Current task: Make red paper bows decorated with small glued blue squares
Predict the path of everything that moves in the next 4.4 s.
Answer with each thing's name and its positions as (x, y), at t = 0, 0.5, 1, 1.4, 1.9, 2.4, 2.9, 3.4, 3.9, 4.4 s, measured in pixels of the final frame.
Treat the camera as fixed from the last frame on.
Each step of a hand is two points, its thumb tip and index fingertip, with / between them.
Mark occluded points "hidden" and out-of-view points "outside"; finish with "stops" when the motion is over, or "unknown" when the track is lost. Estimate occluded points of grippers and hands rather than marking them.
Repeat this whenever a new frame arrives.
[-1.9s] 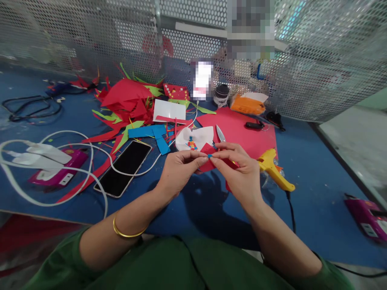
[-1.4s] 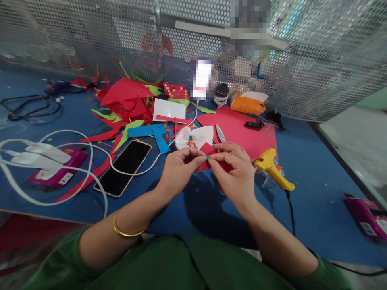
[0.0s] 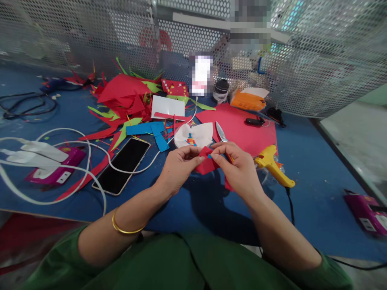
left hand: (211, 158)/(207, 153) (210, 158)/(206, 156) (212, 157)/(206, 157) (211, 156)/(205, 156) (212, 159)/(208, 158) (211, 158)/(208, 160) (210, 159)/(209, 160) (210, 157)/(207, 159) (213, 159)/(209, 160) (215, 163)/(208, 164)
right hand: (214, 154)/(213, 158) (212, 153)/(211, 157) (212, 153)/(212, 158) (214, 152)/(213, 154) (210, 155)/(213, 148) (212, 153)/(213, 148) (212, 152)/(212, 148) (215, 152)/(214, 146) (213, 155)/(213, 148) (220, 152)/(219, 144)

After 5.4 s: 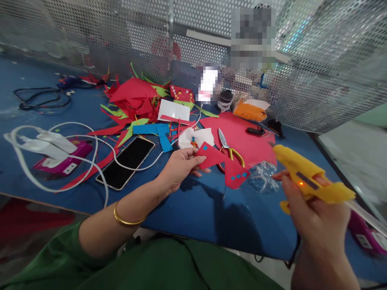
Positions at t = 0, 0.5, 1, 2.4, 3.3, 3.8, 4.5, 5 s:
yellow hot glue gun: (310, 180) (227, 184) (225, 183) (225, 183) (226, 183) (225, 183) (240, 187) (263, 175)
right hand: (279, 180)/(277, 177) (214, 188)/(219, 184) (214, 185)/(220, 184) (214, 184)/(221, 187) (214, 183)/(223, 187) (214, 184)/(222, 187) (222, 188)/(224, 189) (244, 181)/(243, 177)

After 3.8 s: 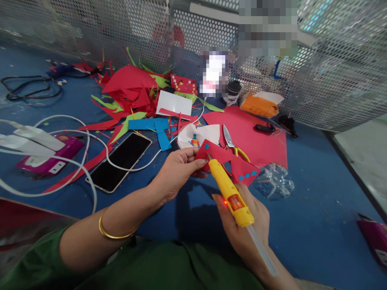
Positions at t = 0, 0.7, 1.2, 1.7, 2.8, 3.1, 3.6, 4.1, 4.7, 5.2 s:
red paper bow cutout: (226, 156) (225, 155) (226, 155) (215, 139) (170, 101) (168, 95) (166, 93) (167, 96) (170, 99) (186, 114)
yellow hot glue gun: (230, 193) (247, 198) (278, 187) (295, 167) hidden hidden (285, 172) stops
small blue paper square: (207, 147) (206, 146) (206, 145) (190, 129) (141, 107) (136, 104) (134, 103) (135, 105) (139, 105) (155, 110)
left hand: (215, 160)/(214, 155) (212, 159)/(212, 156) (209, 157)/(210, 154) (195, 143)/(195, 139) (152, 121)/(147, 113) (148, 120)/(142, 113) (145, 119)/(140, 112) (149, 120)/(143, 113) (153, 118)/(147, 115) (167, 123)/(164, 118)
right hand: (217, 194)/(225, 196) (226, 198)/(229, 199) (253, 192)/(252, 186) (289, 175)/(295, 173) (200, 132)/(198, 136) (198, 137)/(194, 140) (193, 140)/(192, 144) (193, 146)/(193, 146) (194, 137)/(193, 140) (222, 144)/(220, 148)

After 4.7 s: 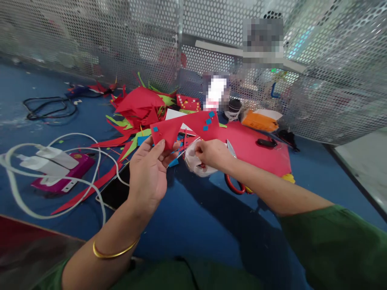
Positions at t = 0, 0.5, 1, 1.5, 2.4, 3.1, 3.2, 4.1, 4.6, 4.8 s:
red paper bow cutout: (183, 122) (198, 136) (235, 169) (238, 172) (233, 173) (236, 177) (236, 177) (233, 161) stops
small blue paper square: (155, 129) (170, 133) (217, 156) (225, 161) (221, 166) (225, 168) (226, 169) (212, 153) (209, 150) (209, 151)
small blue paper square: hidden hidden (241, 178) (241, 177) (228, 182) (227, 185) (227, 185) (229, 202) (232, 196) (233, 193)
left hand: (168, 140)/(162, 137) (181, 145)/(177, 139) (222, 170)/(217, 158) (223, 177)/(211, 159) (226, 182)/(223, 181) (227, 185)/(225, 188) (227, 186)/(225, 188) (217, 171)/(216, 169) (214, 169)/(213, 164) (214, 169)/(214, 164)
right hand: (201, 152)/(200, 155) (231, 162)/(229, 165) (246, 174)/(243, 178) (244, 174)/(241, 178) (232, 179)/(228, 181) (233, 180)/(232, 182) (231, 180)/(231, 184) (246, 207)/(239, 206) (220, 193)/(222, 196) (222, 194)/(221, 197)

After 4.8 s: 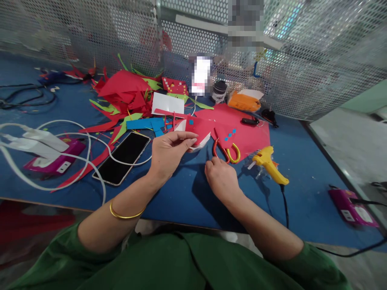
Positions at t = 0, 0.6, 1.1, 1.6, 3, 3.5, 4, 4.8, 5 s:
red paper bow cutout: (212, 128) (213, 132) (216, 137) (216, 138) (220, 146) (213, 150) (211, 152) stops
small blue paper square: (191, 122) (196, 127) (204, 133) (204, 133) (207, 140) (204, 142) stops
small blue paper square: (212, 154) (215, 148) (207, 145) (206, 147) (220, 149) (214, 148) (205, 148) stops
left hand: (197, 138)/(197, 135) (202, 142)/(201, 141) (206, 148)/(205, 148) (207, 148)/(204, 148) (207, 151)/(198, 146) (208, 149)/(203, 149) (206, 150)/(204, 150) (208, 150)/(205, 151) (209, 149)/(205, 152)
right hand: (208, 166)/(208, 169) (217, 149)/(215, 149) (211, 146)/(208, 144) (210, 148)/(206, 147) (224, 147)/(223, 151) (219, 147)/(217, 150) (210, 148)/(208, 151) (209, 149)/(209, 151) (213, 148)/(213, 148)

